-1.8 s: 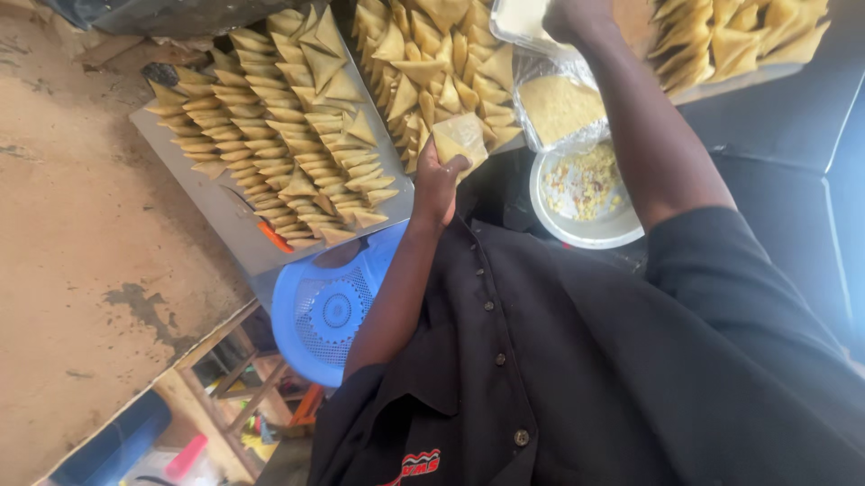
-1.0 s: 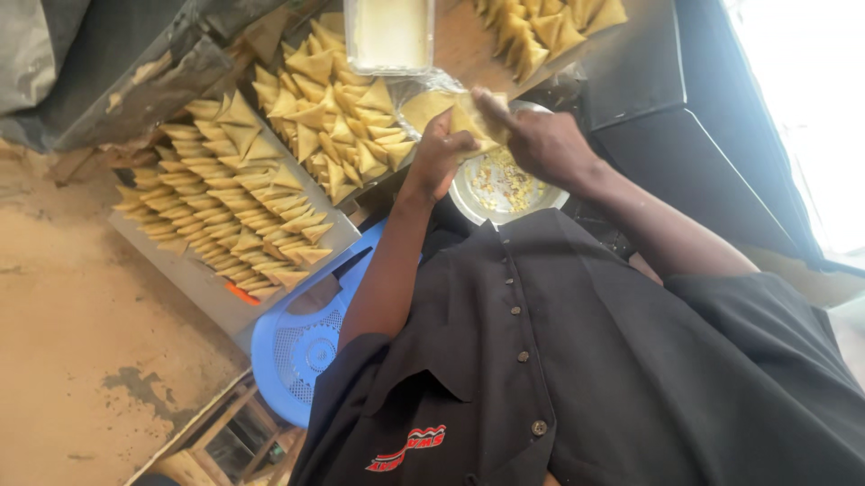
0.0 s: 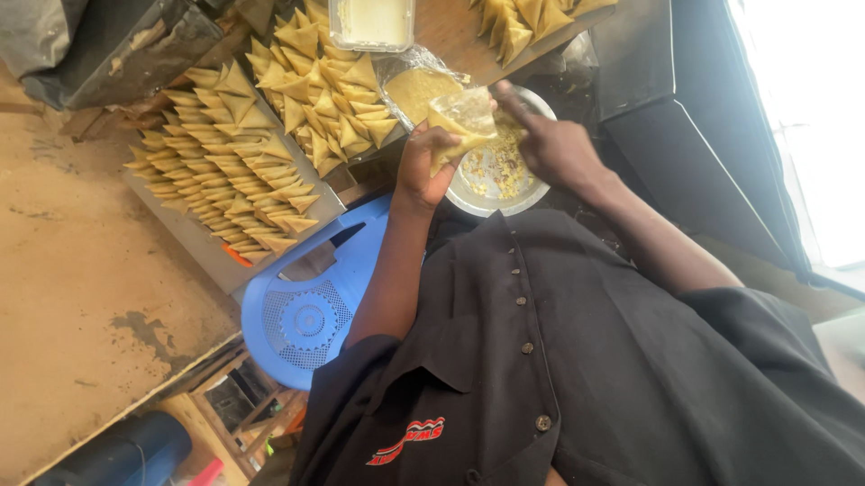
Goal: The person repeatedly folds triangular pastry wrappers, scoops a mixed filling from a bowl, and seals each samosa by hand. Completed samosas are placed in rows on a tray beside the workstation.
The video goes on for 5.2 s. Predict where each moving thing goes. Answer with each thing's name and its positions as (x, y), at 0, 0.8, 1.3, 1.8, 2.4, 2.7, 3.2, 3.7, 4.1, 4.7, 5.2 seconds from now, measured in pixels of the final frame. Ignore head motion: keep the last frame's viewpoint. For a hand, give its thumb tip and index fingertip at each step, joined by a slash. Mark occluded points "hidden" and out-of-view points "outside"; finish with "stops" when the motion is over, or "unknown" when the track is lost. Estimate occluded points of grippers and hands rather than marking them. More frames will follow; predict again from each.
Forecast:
folded triangular samosa: (462, 124) (482, 102) (477, 139) (488, 147) (442, 151) (465, 148) (516, 50) hidden hidden hidden hidden
pastry wrapper for a samosa: (415, 92) (415, 92) (415, 92) (415, 92) (415, 92) (415, 92) (415, 92) (415, 92) (415, 92) (443, 55) (444, 63)
left hand: (455, 143)/(462, 109) (484, 124)/(482, 80) (473, 132)/(490, 110) (492, 144)/(509, 131) (445, 160)/(451, 139) (477, 160)/(479, 147) (517, 61)/(515, 53) unknown
right hand: (521, 149)/(496, 91) (494, 103)/(501, 73) (484, 137)/(482, 74) (475, 123)/(462, 85) (469, 150)/(467, 118) (498, 140)/(496, 113) (544, 51)/(552, 14) (581, 113)/(587, 96) (492, 50)/(488, 32) (468, 51)/(476, 37) (469, 52)/(467, 29)

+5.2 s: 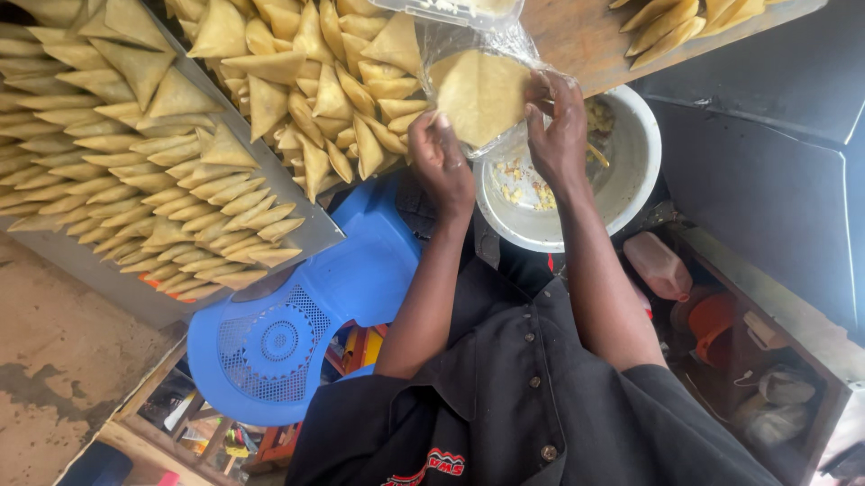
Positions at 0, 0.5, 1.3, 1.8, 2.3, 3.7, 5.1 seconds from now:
pastry wrapper for a samosa: (480, 94) (457, 147) (483, 95) (494, 97) (501, 98) (493, 88) (487, 97)
left hand: (445, 126)/(442, 118) (413, 176)/(415, 163) (459, 141)/(471, 120) (480, 147)/(465, 116) (468, 132)/(467, 119) (448, 110)/(456, 94) (450, 69)/(447, 63)
right hand: (530, 111)/(537, 75) (465, 186)/(466, 123) (494, 114)/(470, 92) (470, 28)/(450, 14) unknown

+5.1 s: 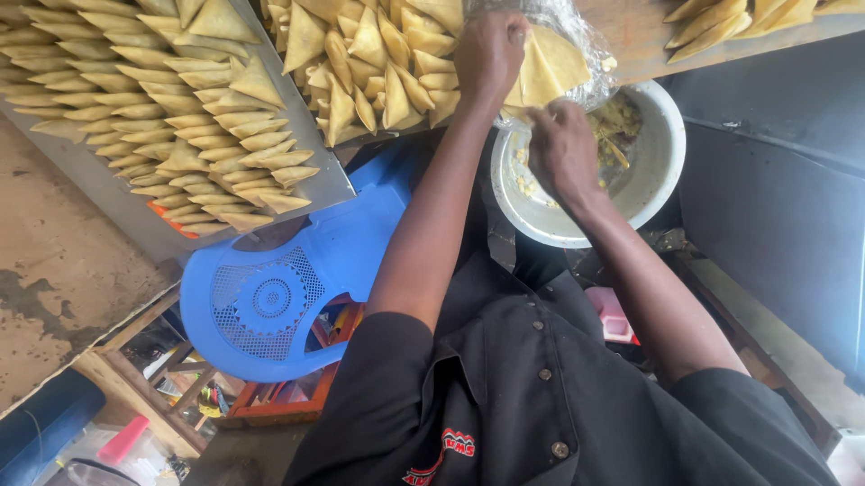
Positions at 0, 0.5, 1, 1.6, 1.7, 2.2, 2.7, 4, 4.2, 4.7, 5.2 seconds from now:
pastry wrapper for a samosa: (546, 68) (539, 88) (565, 117) (509, 185) (495, 218) (467, 176) (462, 178) (622, 309) (629, 316) (567, 221) (539, 186)
metal spoon: (615, 151) hidden hidden hidden hidden hidden hidden (684, 322) (693, 345) (612, 265) (594, 204)
left hand: (520, 26)/(517, 19) (519, 77)/(523, 61) (558, 87)/(561, 103) (502, 213)/(501, 187) (499, 229)/(496, 204) (504, 184)/(481, 165) (511, 191)/(491, 158) (646, 354)/(648, 307) (663, 366)/(658, 318) (585, 246)/(575, 213) (546, 196)/(534, 161)
right hand: (539, 129)/(533, 94) (546, 103)/(560, 91) (583, 107)/(590, 106) (515, 193)/(524, 178) (500, 218)/(502, 200) (588, 141)/(590, 143) (557, 139)/(572, 113) (711, 458)/(722, 440) outside (664, 366)/(641, 347) (663, 278)/(618, 241)

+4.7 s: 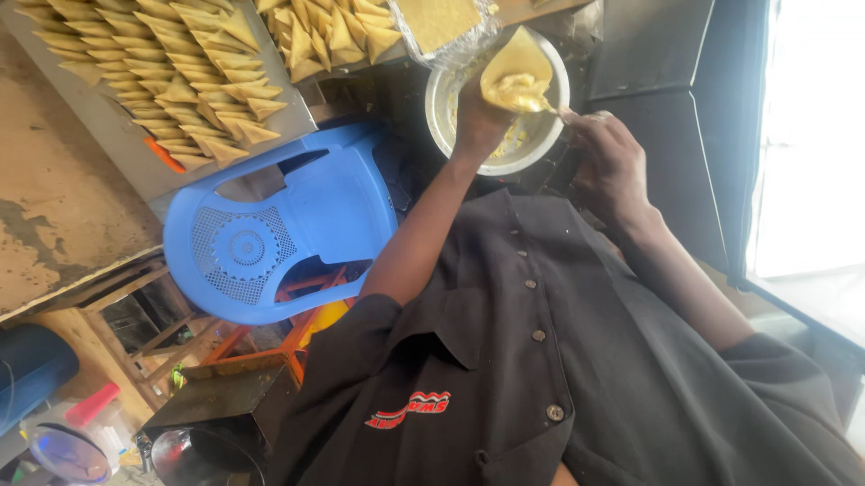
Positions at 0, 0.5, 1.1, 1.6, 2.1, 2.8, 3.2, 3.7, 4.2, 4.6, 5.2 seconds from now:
pastry wrapper for a samosa: (516, 73) (495, 73) (484, 15) (581, 51) (566, 66) (520, 93) (504, 53) (489, 37) outside outside outside
metal spoon: (547, 108) (535, 92) hidden hidden hidden hidden hidden hidden hidden hidden hidden
left hand: (529, 94)/(521, 65) (500, 82)/(492, 52) (505, 56)/(501, 34) (586, 93)/(584, 63) (574, 98)/(582, 39) (527, 89)/(537, 74) (496, 38)/(509, 21) (488, 16)/outside outside outside outside
right hand: (583, 148)/(566, 117) (583, 130)/(552, 97) (516, 68)/(520, 52) (587, 104)/(588, 81) (565, 79)/(575, 57) (506, 73)/(498, 47) (536, 79)/(547, 54) (523, 46)/(536, 24) (529, 1)/outside outside outside

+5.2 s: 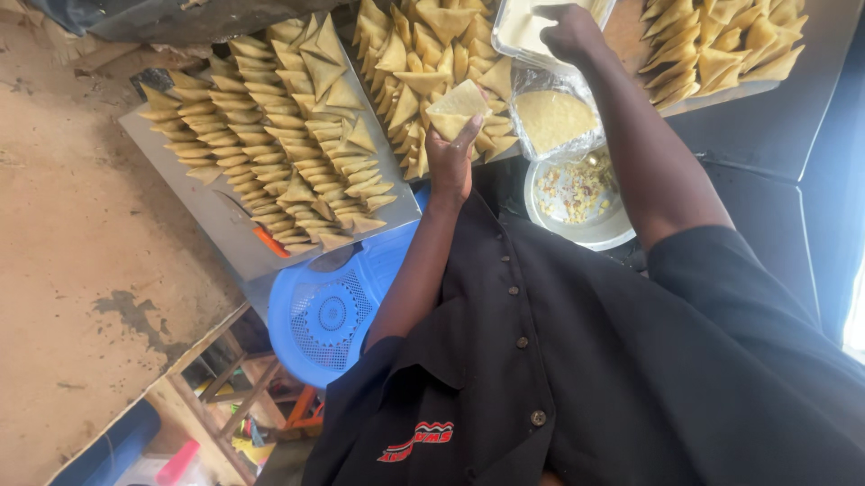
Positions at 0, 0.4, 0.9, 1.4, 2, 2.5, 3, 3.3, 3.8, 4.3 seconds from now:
pastry wrapper for a samosa: (457, 111) (542, 114) (677, 165) (690, 196) (639, 209) (640, 204) (650, 225) (657, 237) (639, 234) (648, 219)
left hand: (475, 119)/(465, 99) (539, 117)/(543, 94) (668, 182)/(680, 154) (689, 206)/(705, 171) (633, 228)/(649, 203) (626, 225)/(635, 199) (643, 229)/(654, 195) (652, 240)/(662, 206) (650, 237)/(642, 191) (640, 240)/(645, 220)
right hand: (548, 41)/(537, 14) (608, 128)/(583, 94) (695, 231)/(694, 175) (724, 221)/(739, 165) (674, 266)/(657, 212) (674, 251)/(671, 194) (691, 234)/(701, 186) (671, 221)/(686, 183) (686, 257)/(725, 211) (695, 221)/(711, 174)

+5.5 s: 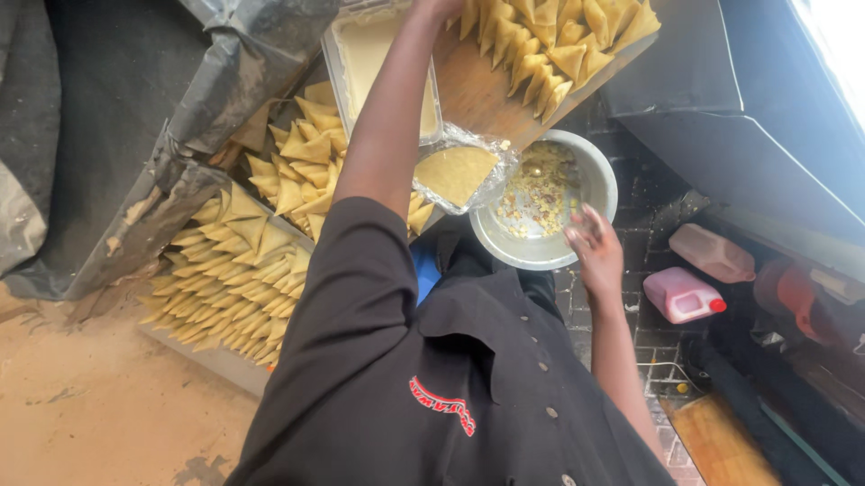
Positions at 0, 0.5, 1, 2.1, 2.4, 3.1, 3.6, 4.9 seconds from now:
thin pastry wrapper sheet: (454, 173) (454, 173) (454, 173) (454, 173) (454, 173) (375, 150) (310, 181) (334, 191)
right hand: (569, 237)/(585, 210) (537, 210)/(539, 190) (427, 152)/(426, 137) (426, 148)/(429, 143) (426, 146)/(429, 142) (442, 133)/(442, 133) (454, 127)/(458, 117) (380, 176)/(359, 171)

